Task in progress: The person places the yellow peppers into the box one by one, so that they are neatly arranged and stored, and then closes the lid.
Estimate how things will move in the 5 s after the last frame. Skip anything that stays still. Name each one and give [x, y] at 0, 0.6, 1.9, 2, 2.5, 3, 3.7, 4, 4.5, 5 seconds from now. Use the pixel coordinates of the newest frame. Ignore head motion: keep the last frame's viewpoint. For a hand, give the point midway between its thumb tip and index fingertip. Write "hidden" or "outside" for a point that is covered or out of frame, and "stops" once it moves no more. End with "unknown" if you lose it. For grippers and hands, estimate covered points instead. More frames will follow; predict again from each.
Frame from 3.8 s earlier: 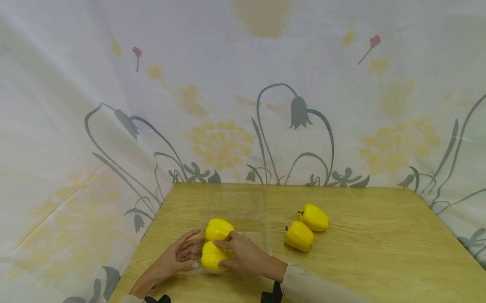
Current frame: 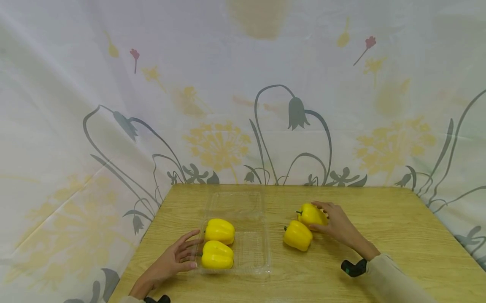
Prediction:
yellow bell pepper: [313, 216] [312, 216] [314, 211] [314, 210] [311, 206] [308, 203] [301, 202] [297, 205] [288, 210] [279, 214]
right hand: [311, 213] [311, 213] [314, 208] [314, 207] [312, 205] [308, 201] [301, 201] [296, 204] [286, 209] [279, 212]

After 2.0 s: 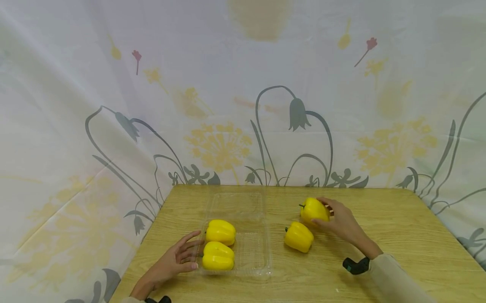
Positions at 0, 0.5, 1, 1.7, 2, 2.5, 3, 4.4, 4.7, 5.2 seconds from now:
yellow bell pepper: [315, 211] [313, 207] [309, 204] [302, 204] [298, 206] [289, 211] [280, 215] [256, 227] [253, 230] [251, 231]
right hand: [315, 208] [313, 206] [309, 203] [302, 202] [297, 205] [287, 210] [280, 213] [255, 225] [251, 227] [249, 229]

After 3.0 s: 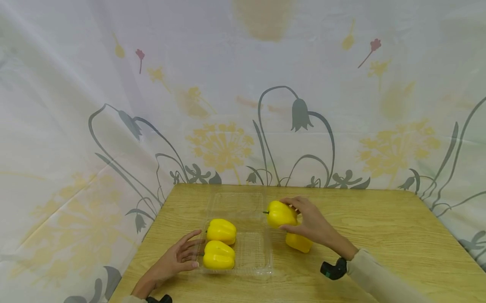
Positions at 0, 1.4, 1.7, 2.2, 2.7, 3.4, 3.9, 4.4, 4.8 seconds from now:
yellow bell pepper: [282, 215] [257, 227] [254, 229] [252, 230] [252, 231] stops
right hand: [281, 213] [256, 225] [252, 227] [250, 228] [250, 229] [251, 231] [251, 232] [254, 228] [263, 223]

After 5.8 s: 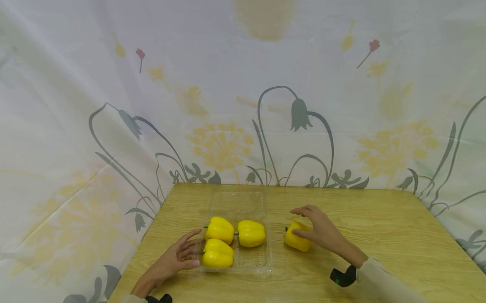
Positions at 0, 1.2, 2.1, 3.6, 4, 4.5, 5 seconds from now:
darker yellow bell pepper: [298, 237] [300, 236] [298, 235] [288, 228] [279, 230] [269, 237] [259, 243]
right hand: [292, 221] [296, 232] [295, 233] [285, 226] [277, 229] [267, 235] [257, 240]

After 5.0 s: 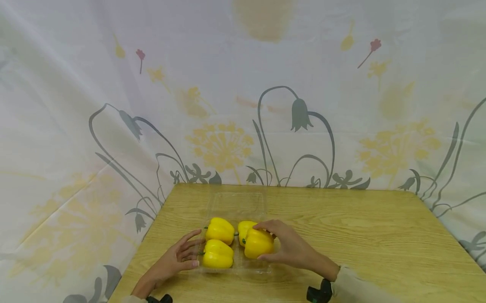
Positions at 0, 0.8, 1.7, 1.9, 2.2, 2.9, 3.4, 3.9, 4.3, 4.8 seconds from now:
darker yellow bell pepper: [259, 244] [253, 253] stops
right hand: [257, 241] [250, 251] [249, 252] [249, 253] [250, 253] [253, 249] [261, 228] [265, 222] [267, 220] [267, 218]

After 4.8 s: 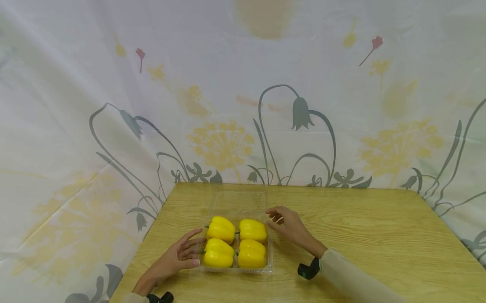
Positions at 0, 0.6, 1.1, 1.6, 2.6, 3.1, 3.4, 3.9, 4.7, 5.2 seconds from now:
clear plastic box with hinged lid: [238, 232] [238, 232] [238, 232] [238, 232] [237, 233] [236, 240] [236, 242] [235, 243] stops
left hand: [203, 242] [203, 241] [203, 242] [203, 241] [203, 241] [203, 242] [202, 241] [195, 234] [199, 245] [200, 246]
right hand: [268, 217] [268, 216] [268, 212] [268, 209] [271, 215] [273, 219] [274, 218] [272, 225] [272, 237] [272, 245]

